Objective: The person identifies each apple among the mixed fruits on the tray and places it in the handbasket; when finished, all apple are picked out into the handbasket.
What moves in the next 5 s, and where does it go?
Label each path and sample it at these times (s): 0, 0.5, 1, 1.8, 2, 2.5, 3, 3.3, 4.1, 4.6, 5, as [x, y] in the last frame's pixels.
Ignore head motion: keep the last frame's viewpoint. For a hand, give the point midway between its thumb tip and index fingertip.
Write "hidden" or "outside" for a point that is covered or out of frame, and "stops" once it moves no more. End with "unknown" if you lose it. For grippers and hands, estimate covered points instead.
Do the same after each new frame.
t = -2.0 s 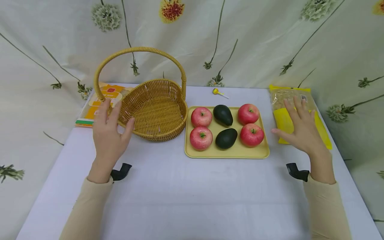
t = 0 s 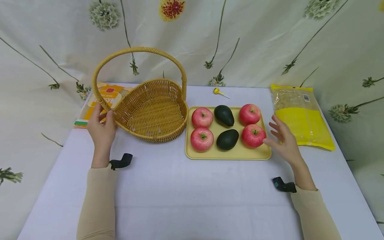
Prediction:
red apple: [254, 136] [254, 136] [254, 136] [254, 136] [254, 136] [256, 124] [220, 112] [190, 105] [149, 97] [146, 99] [146, 102]
right hand: [259, 127] [251, 132] [247, 134] [247, 135] [247, 134] [249, 123] [213, 111] [183, 105] [142, 96] [140, 98] [140, 101]

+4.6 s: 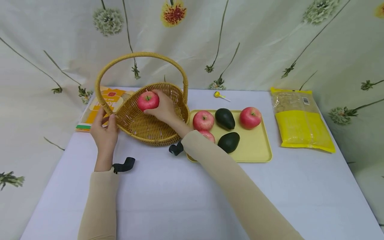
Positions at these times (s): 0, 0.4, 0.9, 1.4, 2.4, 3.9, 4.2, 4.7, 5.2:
right hand: [141, 101] [141, 104] [142, 105] [142, 106] [143, 112] [253, 104] [255, 107] [249, 112] [246, 114]

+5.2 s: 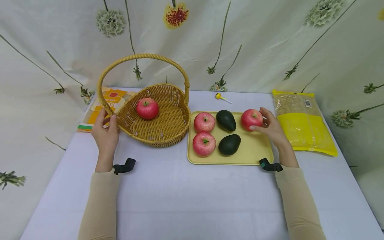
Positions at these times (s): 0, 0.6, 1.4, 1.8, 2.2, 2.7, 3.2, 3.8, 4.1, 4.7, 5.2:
red apple: [252, 120] [252, 120] [252, 120] [252, 120] [253, 119] [254, 117] [249, 114] [195, 115] [167, 108] [160, 99] [163, 98]
right hand: [248, 116] [247, 117] [246, 117] [245, 116] [247, 116] [248, 114] [241, 112] [188, 112] [159, 105] [154, 96] [157, 96]

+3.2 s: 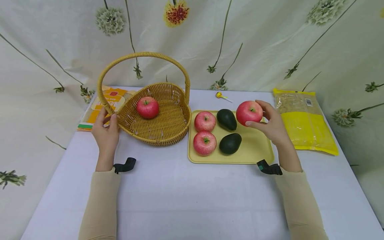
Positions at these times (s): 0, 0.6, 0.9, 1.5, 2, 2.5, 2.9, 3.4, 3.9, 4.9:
red apple: [250, 113] [195, 114] [167, 107] [161, 98] [163, 97] [165, 101] stops
right hand: [242, 111] [189, 111] [159, 104] [154, 95] [158, 94] [159, 98] [160, 99] [161, 99] [159, 99] [184, 118]

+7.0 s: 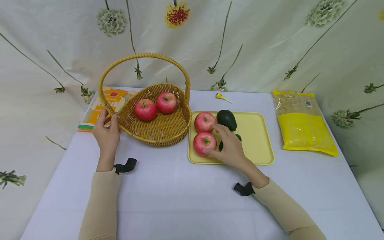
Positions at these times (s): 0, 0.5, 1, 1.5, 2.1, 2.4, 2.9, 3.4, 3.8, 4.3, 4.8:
red apple: [205, 145] [205, 143] [205, 144] [205, 144] [205, 144] [207, 139] [211, 125] [196, 116] [175, 116] [153, 122] [147, 126]
right hand: [199, 138] [198, 142] [198, 144] [198, 144] [197, 144] [199, 139] [204, 126] [189, 116] [167, 116] [145, 121] [139, 124]

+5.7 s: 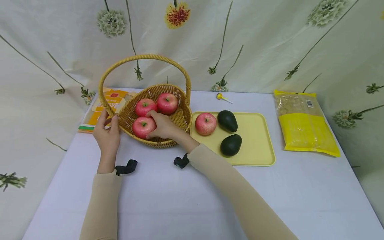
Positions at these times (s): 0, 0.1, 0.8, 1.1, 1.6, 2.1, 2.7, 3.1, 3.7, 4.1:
right hand: [139, 126] [139, 126] [139, 122] [142, 122] [164, 122] [194, 110] [200, 110] [198, 112] [196, 117] [195, 120]

